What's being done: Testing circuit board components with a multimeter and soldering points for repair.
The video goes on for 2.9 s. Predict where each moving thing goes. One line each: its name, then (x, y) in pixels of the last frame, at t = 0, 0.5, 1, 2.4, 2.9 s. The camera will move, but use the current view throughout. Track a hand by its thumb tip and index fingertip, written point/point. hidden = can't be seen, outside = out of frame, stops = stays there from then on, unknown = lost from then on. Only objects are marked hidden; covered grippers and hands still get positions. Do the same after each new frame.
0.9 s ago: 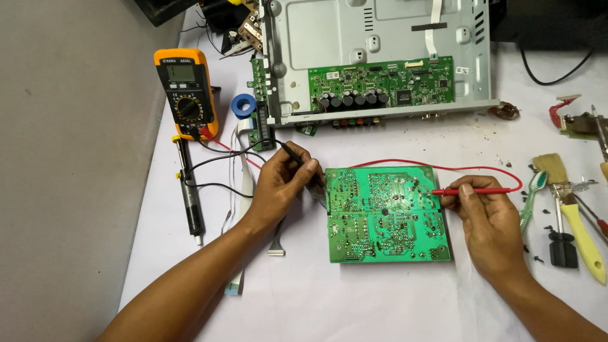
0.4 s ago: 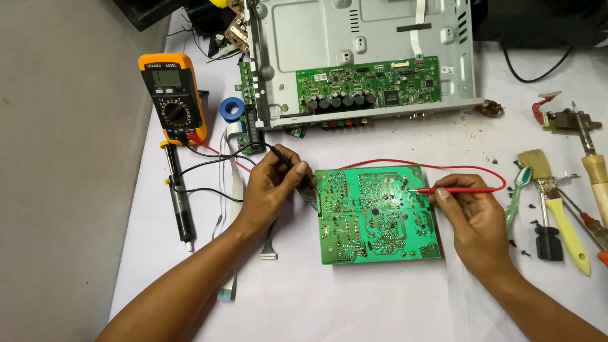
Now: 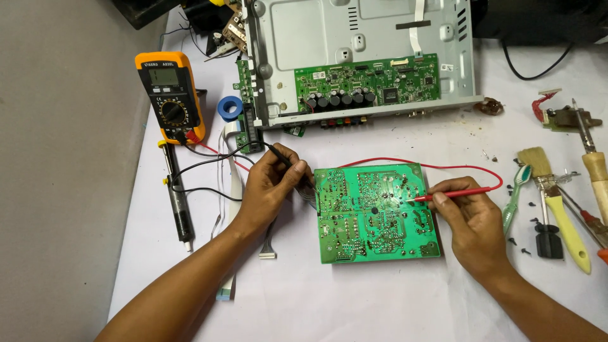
red multimeter probe: (450, 195) (446, 198) (439, 196) (434, 196) (429, 197)
right hand: (439, 197)/(435, 191) (438, 199)/(433, 196) (424, 199)/(422, 189) (420, 199)/(418, 191) (418, 200)/(415, 193)

